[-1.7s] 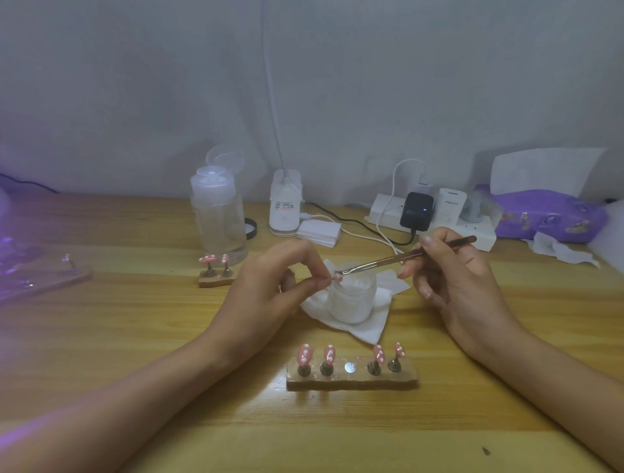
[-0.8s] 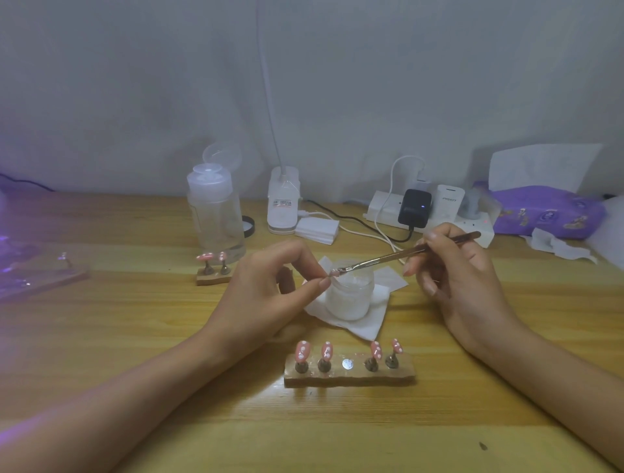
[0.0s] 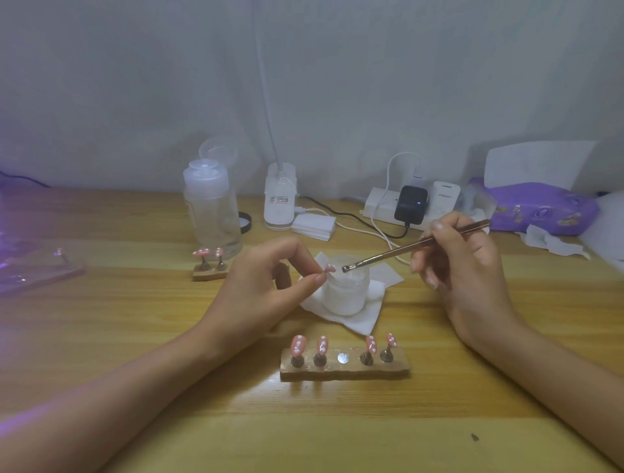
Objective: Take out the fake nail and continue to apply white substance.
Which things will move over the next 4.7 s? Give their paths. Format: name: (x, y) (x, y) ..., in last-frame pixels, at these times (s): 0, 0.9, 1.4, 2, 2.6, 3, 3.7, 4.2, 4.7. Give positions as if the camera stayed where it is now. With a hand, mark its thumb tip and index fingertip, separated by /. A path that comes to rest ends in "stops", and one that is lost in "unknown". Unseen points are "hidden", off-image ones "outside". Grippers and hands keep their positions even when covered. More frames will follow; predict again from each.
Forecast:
thin brown nail brush: (416, 245) (446, 245) (435, 242) (433, 242) (429, 242) (431, 241) (429, 240) (417, 232) (392, 242)
pink fake nail on metal holder: (328, 270) (298, 241) (341, 265) (357, 357) (342, 350) (335, 351) stops
pink fake nail on metal holder: (369, 350) (369, 350) (369, 350) (369, 350) (369, 350) (369, 350) (363, 354) (332, 222) (333, 261)
left hand: (324, 278)/(316, 282) (300, 241)/(299, 240) (348, 273)/(347, 267) (362, 367)/(366, 342) (352, 362)/(355, 345) (338, 362)/(341, 356) (367, 362)/(364, 360) (351, 233)/(352, 226) (337, 269)/(344, 263)
right hand: (431, 220)/(433, 239) (466, 227)/(471, 222) (453, 224)/(455, 223) (452, 221)/(450, 224) (453, 215)/(449, 225) (449, 217)/(449, 227) (450, 217)/(445, 222) (432, 197)/(428, 222) (383, 227)/(385, 243)

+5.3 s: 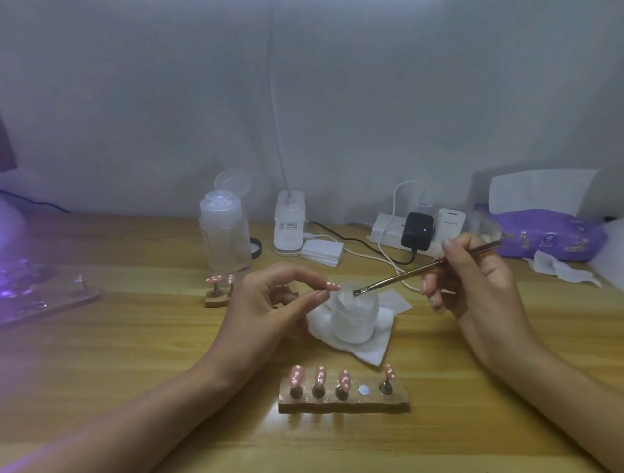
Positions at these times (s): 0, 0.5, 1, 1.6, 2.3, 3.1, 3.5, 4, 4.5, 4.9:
thin brown nail brush: (428, 267) (421, 272) (414, 279) (415, 275) (409, 278) (409, 278) (415, 275) (412, 278) (411, 279) (415, 274)
pink fake nail on metal holder: (330, 288) (336, 295) (342, 297) stops
left hand: (327, 297)/(333, 287) (334, 302)/(327, 305) (336, 304)/(329, 304) (341, 305)/(331, 303) (336, 306)/(329, 304) (337, 307)/(331, 306) (337, 308)/(328, 308) stops
right hand: (449, 240)/(447, 263) (443, 251)/(440, 268) (436, 256)/(435, 273) (439, 254)/(436, 270) (431, 256)/(427, 273) (432, 254)/(427, 272) (439, 254)/(433, 271) (436, 254)/(431, 272) (432, 253)/(429, 272) (438, 252)/(434, 270)

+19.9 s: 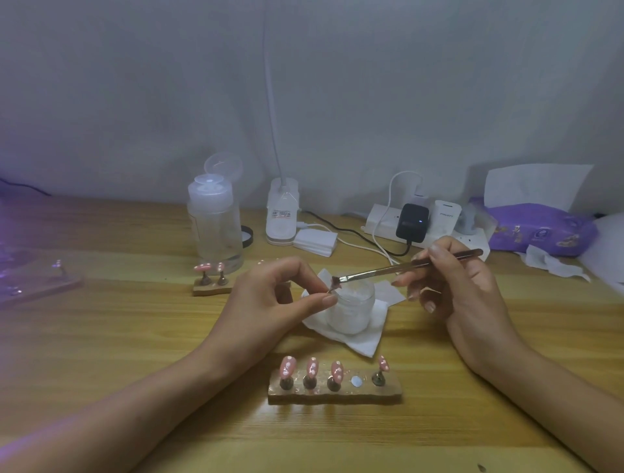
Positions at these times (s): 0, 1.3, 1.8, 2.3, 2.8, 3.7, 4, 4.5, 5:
thin brown nail brush: (408, 266) (408, 269) (411, 267) (407, 270) (407, 269) (411, 271) (418, 266) (417, 265) (433, 265)
right hand: (434, 242)/(427, 261) (432, 240)/(425, 261) (434, 242)/(427, 260) (432, 246)/(420, 262) (432, 241)/(426, 262) (428, 241)/(425, 263) (442, 241)/(436, 261) (443, 242)/(434, 261) (454, 239)/(451, 257)

